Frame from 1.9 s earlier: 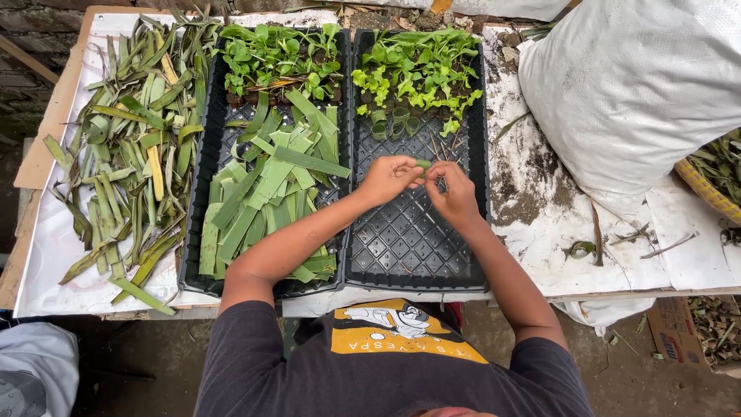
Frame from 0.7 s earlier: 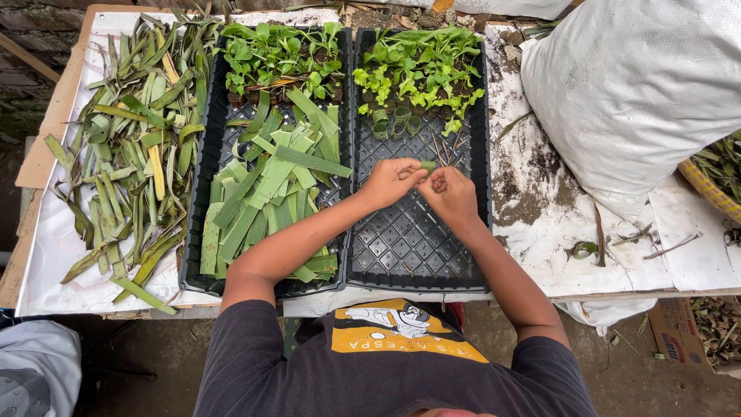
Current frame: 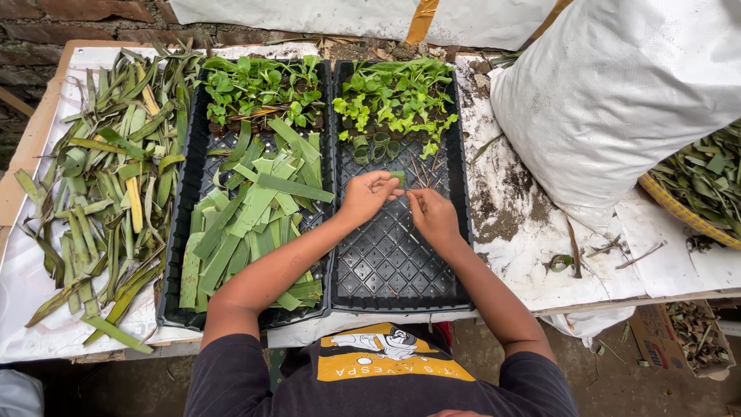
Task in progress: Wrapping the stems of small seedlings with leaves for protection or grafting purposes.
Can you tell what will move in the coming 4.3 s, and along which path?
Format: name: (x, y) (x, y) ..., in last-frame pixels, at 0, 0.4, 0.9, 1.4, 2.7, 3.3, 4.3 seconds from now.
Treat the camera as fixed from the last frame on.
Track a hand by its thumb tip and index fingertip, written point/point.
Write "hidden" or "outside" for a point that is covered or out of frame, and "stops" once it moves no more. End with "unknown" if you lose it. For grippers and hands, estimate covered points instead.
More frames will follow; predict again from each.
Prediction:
rolled green leaf strip: (397, 177) (398, 176) (396, 176) (397, 175) (406, 188) stops
left hand: (398, 181)/(399, 176) (399, 180)/(400, 175) (397, 179)/(398, 173) (397, 179)/(397, 174) (403, 193)/(407, 188) stops
right hand: (408, 196)/(411, 194) (411, 209)/(417, 194) (442, 204)/(432, 182) (435, 193)/(434, 191) (412, 204)/(413, 207) stops

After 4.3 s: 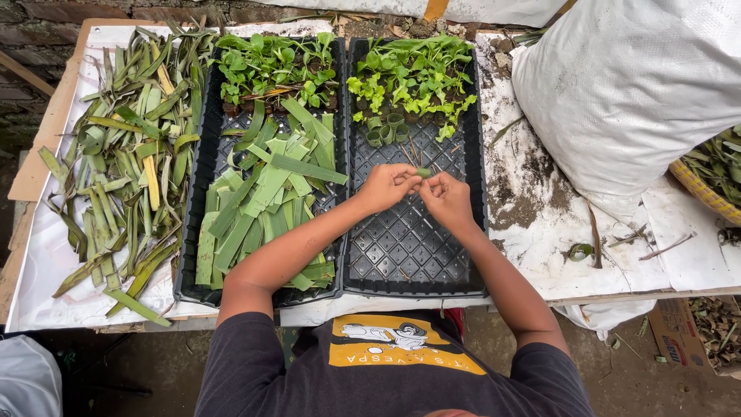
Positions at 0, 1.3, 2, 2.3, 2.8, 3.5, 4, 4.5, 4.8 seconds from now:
rolled green leaf strip: (423, 173) (421, 169) (415, 162) (411, 157) (420, 171) (413, 160) (413, 158) (417, 162) (421, 169)
long thin brown twig: hidden hidden hidden hidden hidden hidden hidden (465, 156) (458, 172)
left hand: (421, 178)/(425, 172) (416, 172)/(422, 166) (411, 166)/(413, 160) (406, 161)/(408, 155) (416, 175)/(420, 168) (409, 164)/(411, 157) (409, 163)/(412, 156) (411, 167)/(415, 160) (416, 172)/(419, 167)
right hand: (427, 184)/(427, 187) (429, 179)/(427, 178) (425, 190)/(432, 184) (441, 189)/(440, 183) (433, 178)/(429, 172) (430, 188)/(429, 180) (450, 185)/(451, 180) (451, 178)/(462, 157) (447, 173)/(451, 169)

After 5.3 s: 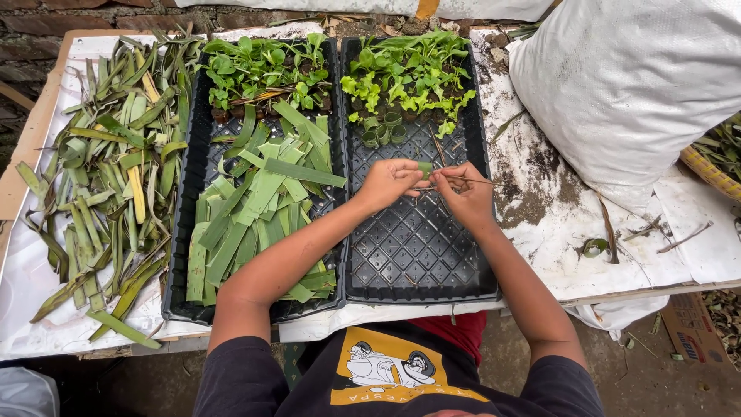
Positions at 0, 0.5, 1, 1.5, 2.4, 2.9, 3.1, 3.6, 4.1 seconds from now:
rolled green leaf strip: (425, 168) (427, 172) (424, 169) (416, 160) (411, 155) (415, 158) (415, 152) (392, 142) (393, 140)
long thin brown twig: (464, 180) (472, 177) (485, 176) hidden hidden hidden hidden hidden hidden
left hand: (424, 174)/(426, 166) (424, 177)/(428, 170) (420, 172)/(425, 166) (412, 164)/(415, 157) (407, 159)/(411, 152) (411, 161)/(414, 155) (411, 155)/(414, 150) (389, 144)/(391, 140) (389, 142)/(392, 139)
right hand: (436, 177)/(442, 175) (435, 177)/(441, 177) (450, 168)/(457, 168) (458, 180)/(459, 164) (460, 171)/(452, 161) (459, 153)/(450, 146) (453, 156)/(443, 141) (444, 153)/(439, 149) (381, 211)/(380, 203)

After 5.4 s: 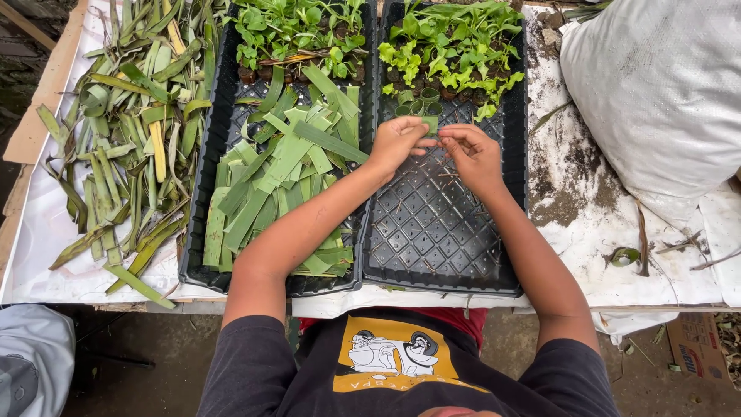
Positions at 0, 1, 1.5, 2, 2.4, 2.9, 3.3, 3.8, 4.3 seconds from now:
rolled green leaf strip: (430, 124) (438, 128) (440, 130) (441, 131) (439, 129) (441, 128) (444, 130) (445, 130) (433, 123)
left hand: (428, 127)/(431, 122) (437, 133)/(437, 126) (437, 134)/(439, 128) (436, 136)/(440, 131) (436, 131)/(441, 125) (438, 133)/(442, 126) (440, 135)/(444, 128) (441, 136)/(445, 128) (428, 128)/(431, 121)
right hand: (448, 137)/(443, 132) (451, 132)/(457, 126) (453, 135)/(466, 132) (447, 137)/(453, 141) (451, 134)/(451, 131) (455, 136)/(451, 134) (453, 137)/(451, 135) (453, 137)/(451, 134) (467, 133)/(461, 137)

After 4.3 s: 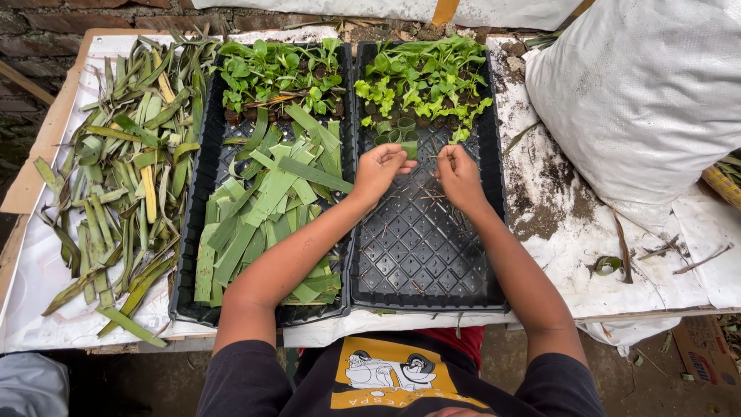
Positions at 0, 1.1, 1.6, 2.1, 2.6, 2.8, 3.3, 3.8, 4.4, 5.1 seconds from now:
left hand: (405, 154)/(408, 147) (398, 152)/(402, 149) (396, 149)/(397, 143) (400, 151)/(400, 145) (401, 152)/(402, 145) (404, 155)/(404, 148) (417, 166)/(420, 156) (421, 166)/(420, 159) (418, 160)/(417, 154) (420, 159)/(417, 143)
right hand: (442, 156)/(437, 160) (398, 197)/(385, 195) (393, 208)/(381, 200) (369, 250)/(373, 243) (382, 228)/(388, 226) (421, 173)/(415, 173) (425, 166)/(426, 160) (428, 164)/(429, 161) (431, 162)/(433, 159) (422, 168)/(422, 169)

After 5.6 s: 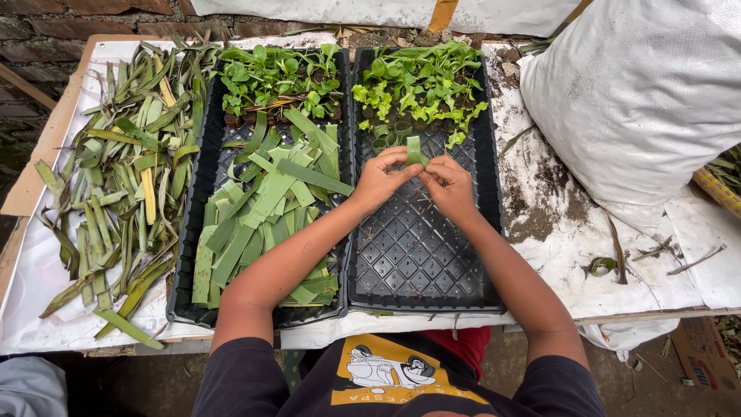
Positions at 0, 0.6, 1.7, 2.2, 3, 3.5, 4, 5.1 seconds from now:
rolled green leaf strip: (415, 152) (422, 158) (416, 167) (420, 168) (415, 172) (414, 172) (424, 164) (425, 163)
left hand: (422, 166)/(418, 158) (420, 170)/(411, 168) (416, 168)/(421, 158) (417, 172)/(424, 153) (410, 175)/(423, 162) (412, 171)/(420, 155) (417, 173)/(419, 154) (412, 163)/(411, 152)
right hand: (418, 169)/(418, 171) (425, 168)/(425, 162) (422, 173)/(426, 166) (422, 173)/(429, 153) (416, 178)/(419, 163) (418, 177)/(420, 164) (429, 168)/(432, 161) (433, 164)/(437, 157)

